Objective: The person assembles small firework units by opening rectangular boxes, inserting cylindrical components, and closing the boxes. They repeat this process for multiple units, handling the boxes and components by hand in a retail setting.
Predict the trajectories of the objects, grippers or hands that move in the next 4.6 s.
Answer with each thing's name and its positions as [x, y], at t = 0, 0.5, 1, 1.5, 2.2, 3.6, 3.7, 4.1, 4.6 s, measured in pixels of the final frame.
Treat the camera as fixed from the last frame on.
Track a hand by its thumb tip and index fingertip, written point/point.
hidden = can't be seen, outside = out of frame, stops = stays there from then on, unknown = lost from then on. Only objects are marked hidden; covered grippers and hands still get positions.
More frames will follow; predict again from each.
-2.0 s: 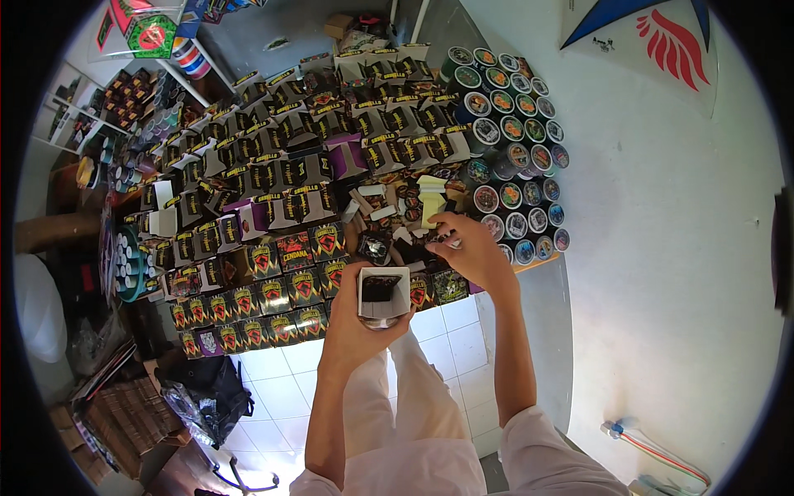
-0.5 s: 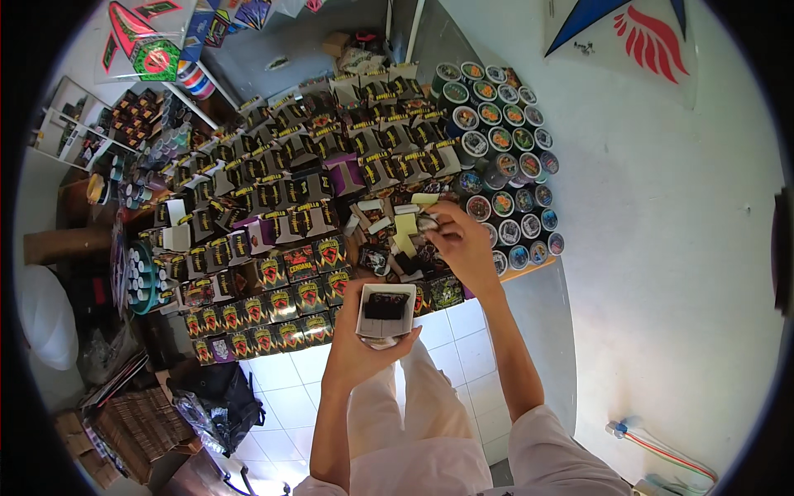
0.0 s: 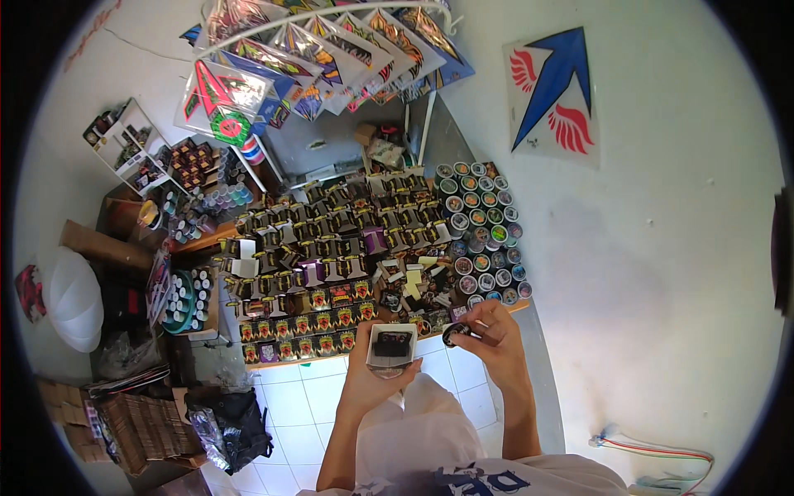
black printed cardboard box: [392, 346] [421, 349] [440, 340] [445, 339] [450, 346] [427, 352] [427, 353] [433, 360] [420, 356]
small dark packet: [455, 332] [476, 348] [499, 338] [495, 330] [496, 346] hidden hidden hidden hidden
left hand: [421, 362]/[389, 326] [454, 372]/[422, 330] [468, 363]/[438, 317] [476, 363]/[446, 316] [478, 369]/[449, 326] [469, 374]/[431, 313] [466, 375]/[428, 315] [470, 381]/[435, 323] [452, 379]/[424, 324]
right hand: [451, 335]/[463, 315] [477, 361]/[479, 325] [499, 353]/[498, 327] [494, 344]/[492, 321] [503, 351]/[499, 335] [445, 348]/[441, 342] [443, 349]/[441, 343] [442, 367]/[440, 354] [427, 379]/[430, 369]

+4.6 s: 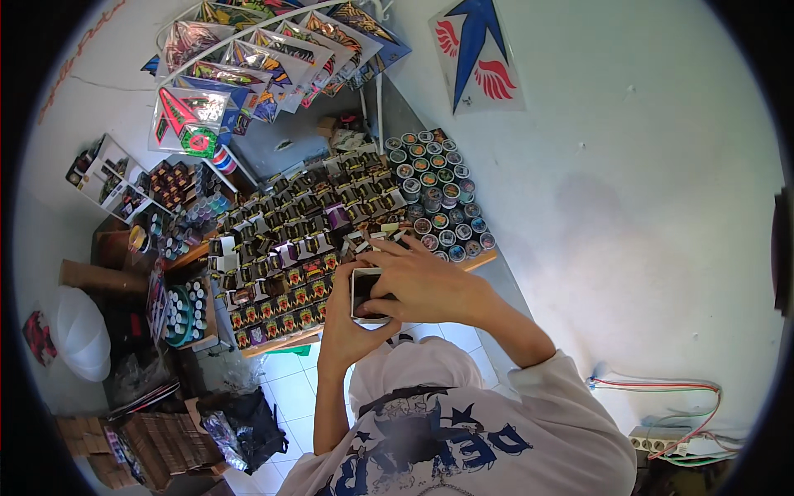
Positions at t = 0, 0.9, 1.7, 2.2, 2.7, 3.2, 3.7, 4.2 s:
black printed cardboard box: [367, 296] [418, 232] [416, 217] [385, 206] [354, 258] [332, 300] [340, 321] [338, 323]
dark cylinder with round label: [431, 198] [431, 198] [433, 196] [423, 152] [357, 226] [312, 308] [318, 337] [315, 345]
left hand: [401, 316]/[366, 266] [438, 243]/[414, 218] [435, 224]/[413, 205] [404, 220]/[380, 194] [392, 281]/[362, 225] [375, 316]/[331, 259] [385, 340]/[336, 274] [374, 338]/[314, 283]
right hand: [373, 314]/[379, 308] [448, 205]/[453, 193] [428, 211]/[433, 189] [439, 177]/[426, 141] [417, 231]/[346, 227] [369, 303]/[293, 284] [378, 323]/[298, 321] [335, 338]/[322, 311]

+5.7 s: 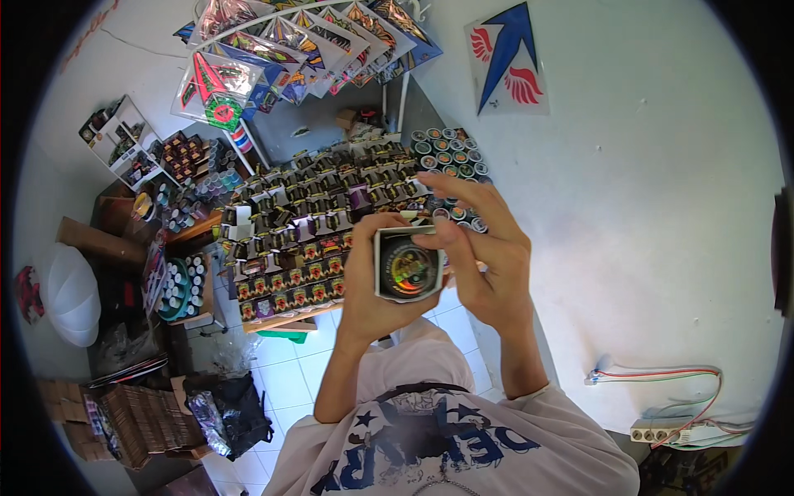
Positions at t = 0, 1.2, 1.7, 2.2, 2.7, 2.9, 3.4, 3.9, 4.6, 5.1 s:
black printed cardboard box: [407, 264] [419, 267] [418, 262] [415, 274] [425, 255] [425, 265] [419, 268] [406, 273] [398, 276] [395, 280]
dark cylinder with round label: [407, 268] [421, 269] [419, 264] [415, 275] [425, 264] [422, 274] hidden hidden hidden hidden
left hand: [443, 283]/[399, 220] [448, 291]/[411, 230] [448, 284]/[407, 219] [451, 300]/[402, 236] [430, 303]/[398, 250] [428, 307]/[409, 260] [420, 312]/[418, 275] [420, 317]/[413, 272] [416, 322]/[400, 275] [409, 321]/[402, 282]
right hand: [436, 233]/[430, 237] [462, 233]/[433, 238] [466, 228]/[432, 228] [445, 248]/[422, 216] [450, 253]/[444, 205] [453, 258]/[439, 209] [440, 265]/[426, 218] [428, 263]/[403, 235] [421, 265]/[398, 240] [412, 274]/[390, 243]

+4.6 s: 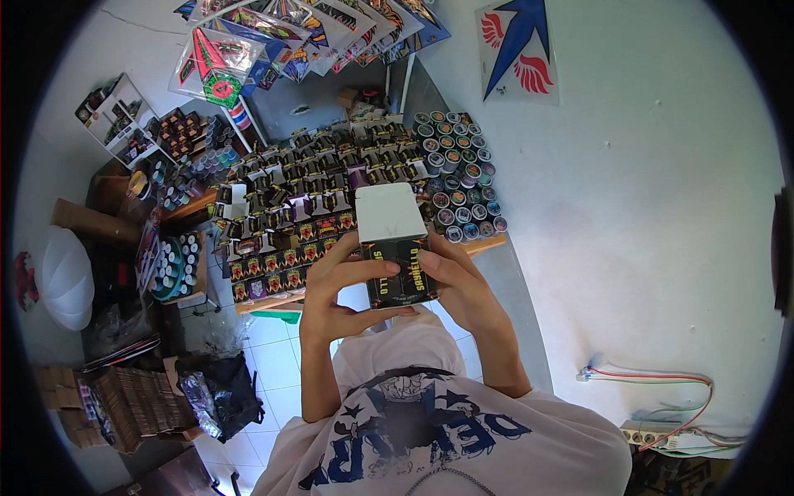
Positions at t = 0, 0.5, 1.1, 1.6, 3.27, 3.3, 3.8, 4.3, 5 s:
black printed cardboard box: [395, 263] [391, 268] [393, 272] [400, 272] [393, 265] [391, 265] [391, 269] [381, 273] [377, 284]
left hand: [412, 311]/[397, 263] [405, 310]/[400, 270] [400, 311]/[400, 275] [409, 313]/[406, 278] [404, 308]/[393, 265] [402, 307]/[390, 263] [402, 291]/[359, 225] [393, 293]/[330, 218] [388, 299]/[332, 217]
right hand: [420, 253]/[395, 225] [410, 262]/[387, 228] [408, 270]/[386, 232] [447, 197]/[389, 199] [442, 208]/[399, 186] [437, 213]/[400, 192] [419, 239]/[402, 223] [416, 255]/[392, 243] [412, 265]/[388, 260]

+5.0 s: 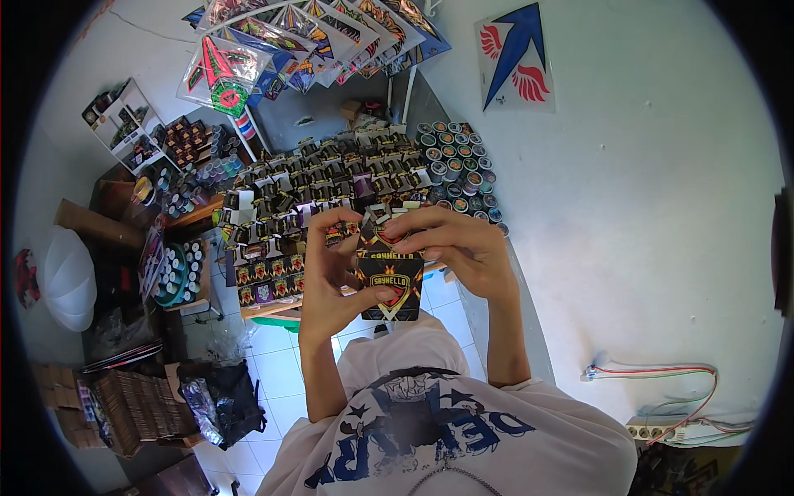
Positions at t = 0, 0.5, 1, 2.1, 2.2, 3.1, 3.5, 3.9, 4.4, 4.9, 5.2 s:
black printed cardboard box: [390, 273] [387, 257] [397, 255] [255, 273] [246, 265] [277, 239] [289, 238] stops
left hand: [400, 288]/[347, 211] [405, 291]/[352, 208] [394, 282]/[365, 217] [247, 297]/[228, 252] [237, 290]/[222, 247] [269, 254]/[267, 233] [285, 261]/[285, 243] [290, 261]/[289, 241] [295, 262]/[294, 244] [298, 264]/[297, 253] [284, 269]/[283, 255]
right hand: [422, 255]/[400, 250] [408, 273]/[381, 254] [418, 279]/[410, 220] [273, 307]/[272, 237] [262, 302]/[262, 234] [284, 254]/[279, 220] [295, 253]/[291, 225] [301, 253]/[293, 231] [304, 254]/[296, 234] [303, 248]/[299, 238] [285, 242]/[283, 234]

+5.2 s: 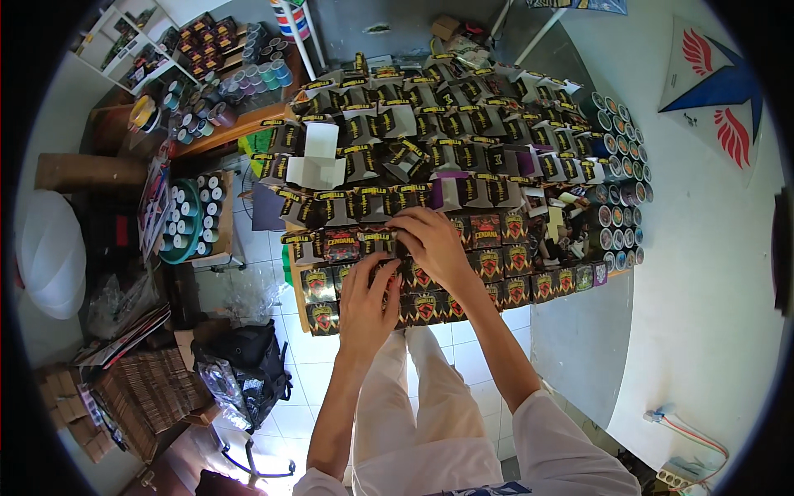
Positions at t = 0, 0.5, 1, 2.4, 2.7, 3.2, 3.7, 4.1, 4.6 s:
black printed cardboard box: [376, 243] [408, 270] outside hidden hidden hidden hidden hidden hidden
left hand: [396, 283]/[398, 261] [402, 315]/[389, 263] outside/[419, 454] unknown
right hand: [398, 232]/[394, 218] [422, 224]/[409, 196] [539, 459]/[537, 385] unknown

